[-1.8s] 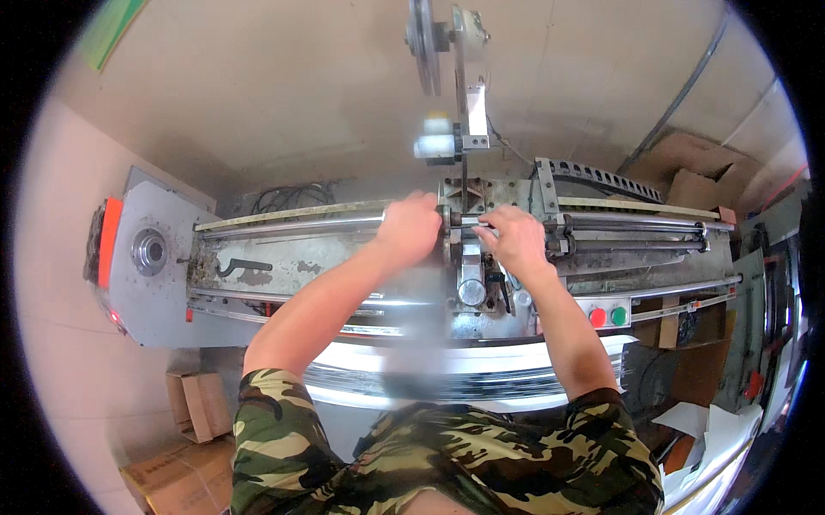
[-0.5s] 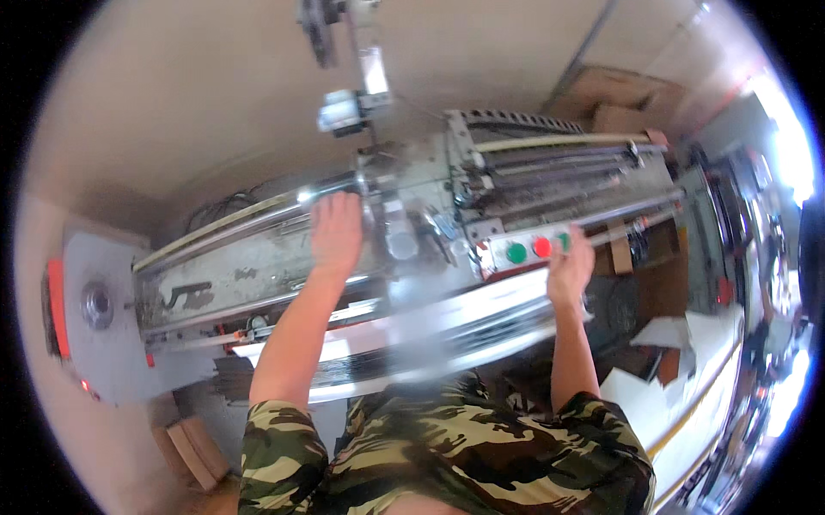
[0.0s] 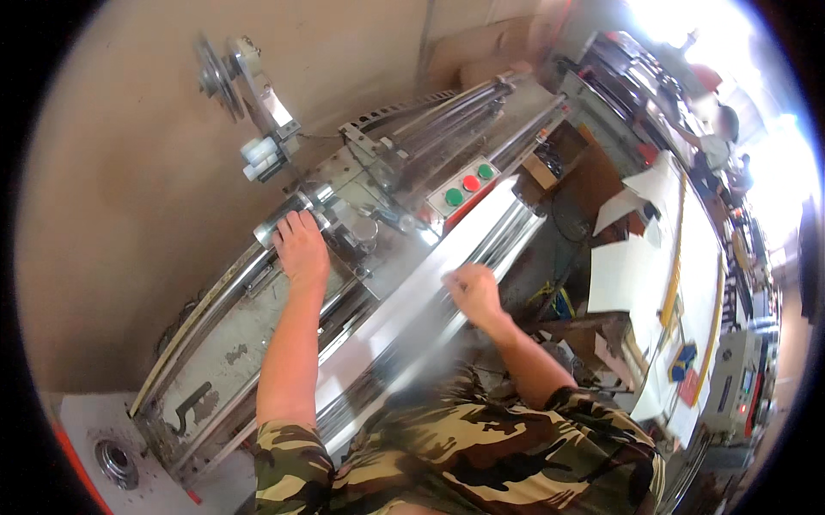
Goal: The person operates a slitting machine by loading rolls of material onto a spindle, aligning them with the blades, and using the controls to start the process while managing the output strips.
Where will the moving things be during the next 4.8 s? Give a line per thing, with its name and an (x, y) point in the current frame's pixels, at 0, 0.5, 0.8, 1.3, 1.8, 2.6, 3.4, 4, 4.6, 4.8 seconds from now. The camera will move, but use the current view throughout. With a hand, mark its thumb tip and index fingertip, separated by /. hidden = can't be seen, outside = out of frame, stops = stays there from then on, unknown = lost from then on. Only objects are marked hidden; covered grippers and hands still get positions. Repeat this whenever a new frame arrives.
thin dark rod: hidden hidden hidden (431, 350) (201, 302) (219, 295) (262, 248) (275, 245) (291, 222) (287, 227)
metal carriage with rollers and tape reel: (348, 212) (322, 240) (305, 264) (290, 256) (259, 274) (257, 271) (261, 264) (267, 255) (284, 263) (280, 261)
left hand: (307, 230)/(303, 219) (283, 250)/(280, 244) (255, 273)/(253, 267) (238, 280)/(232, 268) (194, 314)/(169, 321) (138, 369)/(142, 367) (234, 298)/(225, 289) (233, 302)/(225, 292) (228, 307)/(218, 278) (229, 304)/(220, 282)
right hand: (449, 277)/(451, 277) (423, 382)/(429, 382) (402, 394)/(405, 388) (450, 334)/(447, 327) (297, 319)/(273, 300) (280, 316)/(265, 306) (276, 344)/(252, 326) (266, 338)/(259, 329) (434, 308)/(418, 268) (400, 302)/(380, 256)

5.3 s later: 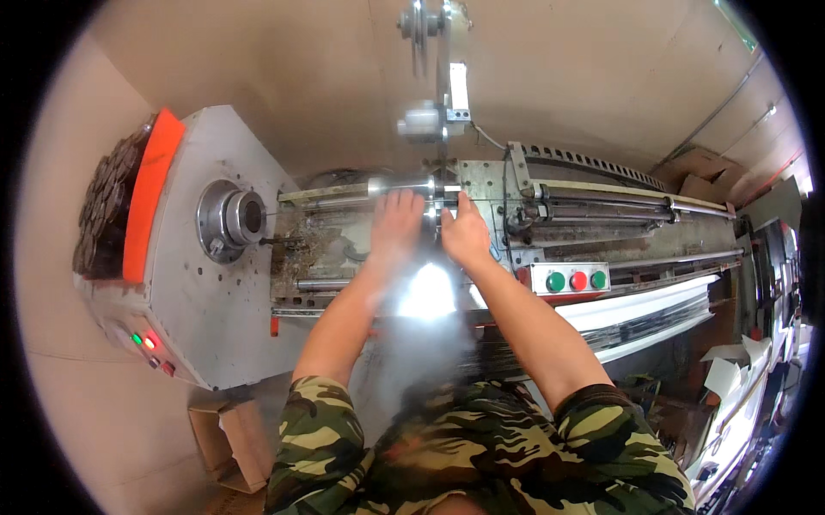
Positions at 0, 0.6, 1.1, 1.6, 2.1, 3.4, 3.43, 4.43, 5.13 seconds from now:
thin dark rod: (432, 201) (428, 202) (412, 205) (414, 205) (413, 205) (416, 208) (416, 209) stops
left hand: (416, 217)/(419, 207) (397, 238)/(401, 186) (356, 215)/(362, 185) (357, 217)/(364, 186) (358, 217)/(369, 189) (374, 218)/(384, 190) (374, 218)/(384, 190) (367, 223)/(378, 194) (366, 223)/(373, 197)
right hand: (444, 210)/(465, 192) (441, 214)/(465, 195) (440, 214)/(466, 196) (443, 214)/(477, 198) (451, 212)/(482, 197) (457, 213)/(494, 199) (457, 213)/(494, 199) (453, 212)/(487, 199) (450, 212)/(476, 200)

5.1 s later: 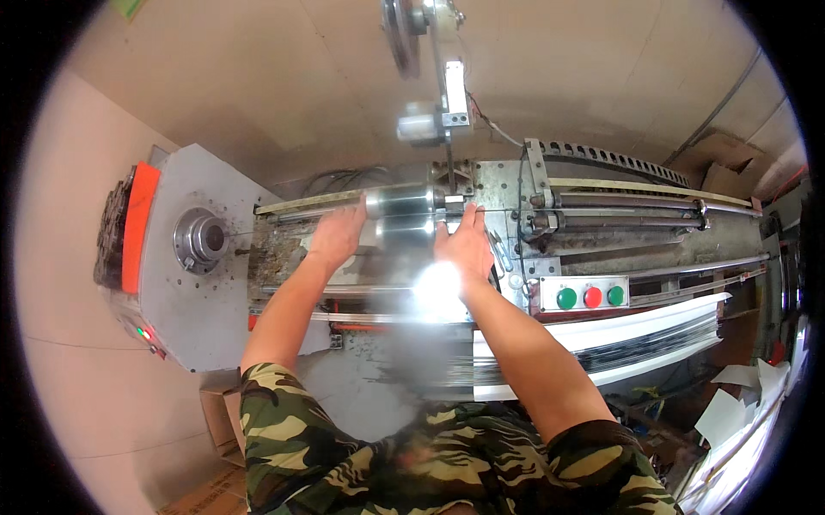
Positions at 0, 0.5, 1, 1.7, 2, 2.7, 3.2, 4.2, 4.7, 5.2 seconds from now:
left hand: (353, 226)/(360, 197) (361, 227)/(370, 196) (362, 229)/(371, 198) (364, 230)/(372, 197) (364, 230)/(373, 198) (366, 231)/(375, 201) (370, 230)/(378, 201) (373, 231)/(382, 201) stops

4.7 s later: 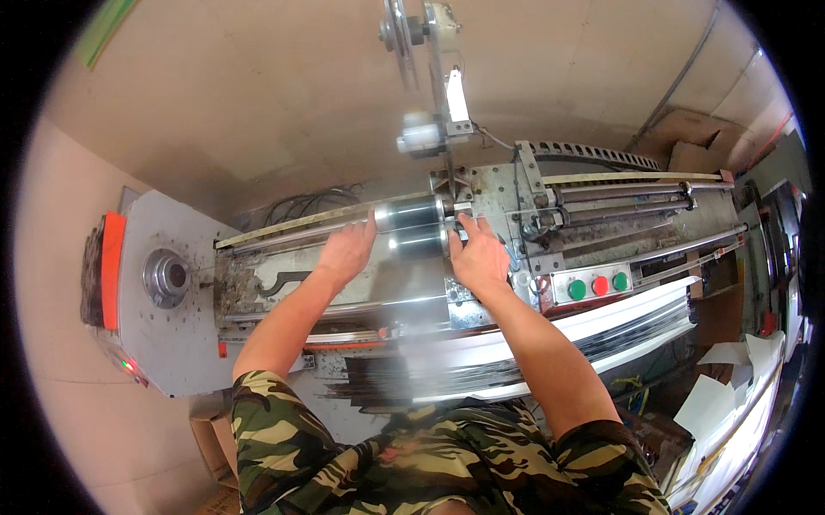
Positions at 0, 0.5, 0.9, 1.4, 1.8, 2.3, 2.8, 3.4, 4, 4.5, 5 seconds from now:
thin dark rod: (389, 230) (391, 232) (389, 231) (387, 230) (385, 231) (380, 234) (381, 233) (376, 234) (372, 236) stops
left hand: (362, 243)/(369, 209) (364, 243)/(370, 210) (366, 242)/(372, 211) (367, 241)/(373, 210) (371, 242)/(376, 211) (378, 240)/(381, 210) (380, 241)/(385, 209) (384, 239)/(387, 209) (387, 238)/(393, 209) stops
right hand: (453, 235)/(463, 216) (453, 234)/(463, 218) (455, 234)/(462, 216) (455, 236)/(458, 219) (458, 236)/(460, 218) (462, 235)/(463, 218) (465, 235)/(465, 218) (469, 233)/(468, 217) (473, 233)/(473, 217) (480, 232)/(478, 217) (482, 234)/(477, 217)

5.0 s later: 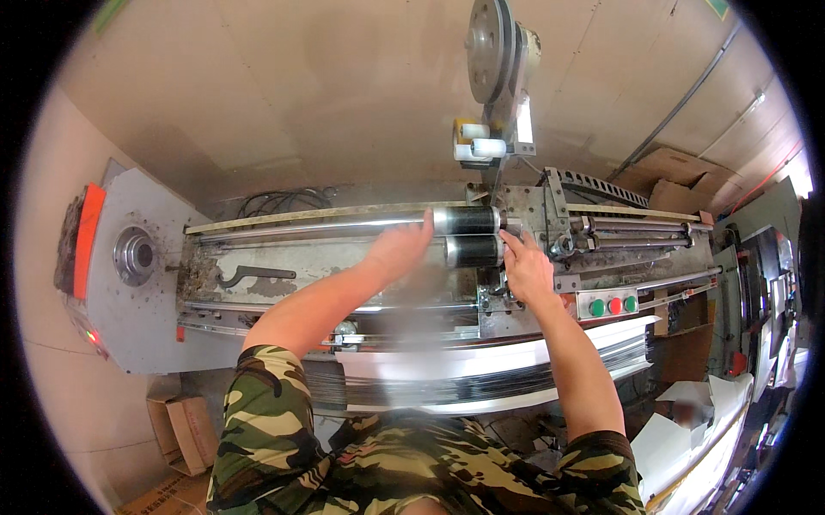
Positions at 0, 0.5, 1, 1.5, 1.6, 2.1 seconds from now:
thin dark rod: (387, 238) (384, 238) (375, 238) (365, 238) (374, 237) (342, 231)
left hand: (413, 243)/(423, 213) (418, 242)/(428, 213) (423, 242)/(435, 211) (467, 237)/(473, 213) (476, 238)/(481, 215) (451, 249)/(451, 240)
right hand: (508, 249)/(504, 232) (511, 249)/(506, 233) (516, 246)/(513, 230) (528, 246)/(527, 228) (510, 254)/(505, 232) (469, 237)/(462, 218)

